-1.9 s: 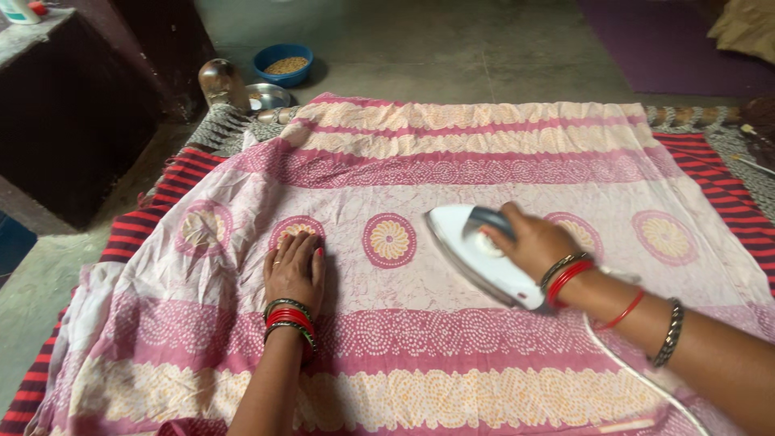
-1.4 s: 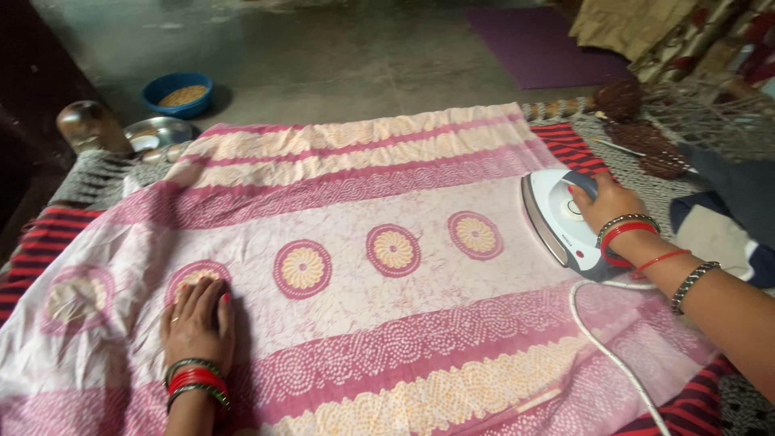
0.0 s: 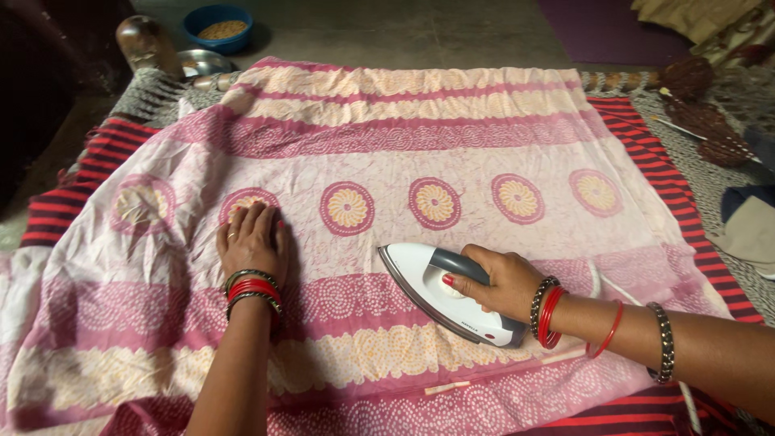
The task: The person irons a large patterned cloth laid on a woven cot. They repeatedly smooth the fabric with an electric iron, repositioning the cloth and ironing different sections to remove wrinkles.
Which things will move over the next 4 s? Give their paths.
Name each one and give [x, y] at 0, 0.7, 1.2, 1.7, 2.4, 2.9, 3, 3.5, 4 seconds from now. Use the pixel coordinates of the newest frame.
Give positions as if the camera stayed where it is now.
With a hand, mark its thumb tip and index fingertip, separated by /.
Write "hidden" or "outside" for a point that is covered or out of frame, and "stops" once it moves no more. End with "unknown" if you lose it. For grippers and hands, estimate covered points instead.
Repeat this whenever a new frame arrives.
white and grey electric iron: [454, 292] [392, 343] [493, 229] [642, 231] outside [774, 342] outside hidden hidden
left hand: [280, 224]/[268, 207] [275, 228]/[264, 209] [279, 227]/[267, 207] [283, 239]/[269, 212] [462, 309]/[444, 279] [448, 349]/[431, 320] [450, 348]/[434, 320] [307, 278]/[291, 246] [192, 233]/[127, 213]
right hand: [449, 283]/[459, 278] [389, 345]/[398, 318] [491, 203]/[506, 201] [652, 196]/[662, 208] outside outside outside [631, 222]/[639, 220] [623, 191]/[640, 202]

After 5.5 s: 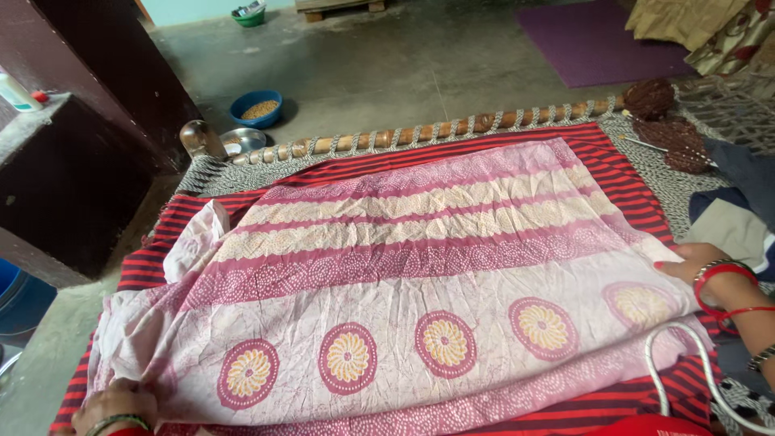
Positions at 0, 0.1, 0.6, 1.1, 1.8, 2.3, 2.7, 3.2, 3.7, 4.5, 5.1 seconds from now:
pink and white patterned cloth: [394, 291] [392, 290] [403, 279] [403, 279] [403, 279] [403, 279] [411, 270] [408, 276] [411, 262] stops
left hand: [147, 387]/[133, 379] [152, 366]/[143, 344] [445, 303]/[440, 261] [308, 240]/[282, 220] [412, 206]/[402, 189] [343, 183]/[336, 157] [329, 167]/[329, 165] [436, 196]/[440, 188] [430, 194]/[419, 173] [421, 203]/[408, 180] [405, 287]/[401, 276]
right hand: [654, 264]/[679, 244] [659, 250]/[676, 232] [465, 302]/[452, 269] [566, 212]/[571, 185] [446, 206]/[436, 186] [479, 145]/[480, 124] [486, 131]/[484, 135] [425, 161]/[426, 156] [422, 185]/[425, 162] [567, 199]/[585, 173] [651, 247]/[652, 233]

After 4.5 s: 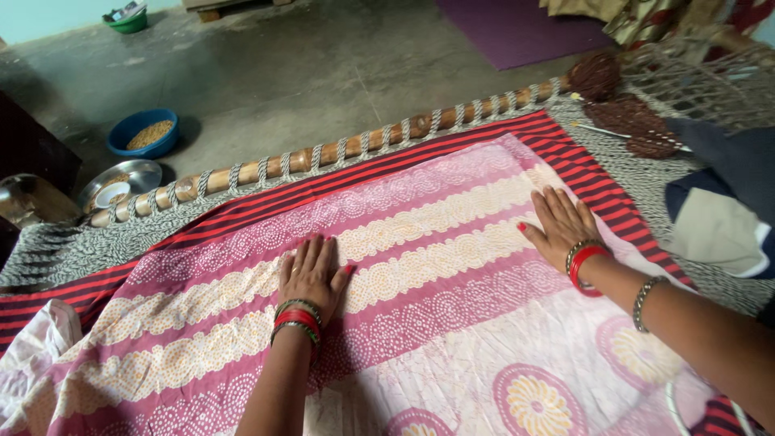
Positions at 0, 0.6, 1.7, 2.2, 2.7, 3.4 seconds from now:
white and grey electric iron: hidden outside outside [481, 319] [457, 302] [428, 207]
left hand: [348, 266]/[327, 235] [341, 403]/[336, 375] [396, 423]/[380, 383] [353, 419]/[333, 373] [335, 379]/[310, 332] [323, 374]/[306, 335]
right hand: [523, 226]/[537, 191] [629, 281]/[626, 262] outside [483, 305]/[463, 259] [473, 289]/[465, 248] [439, 185]/[437, 154]

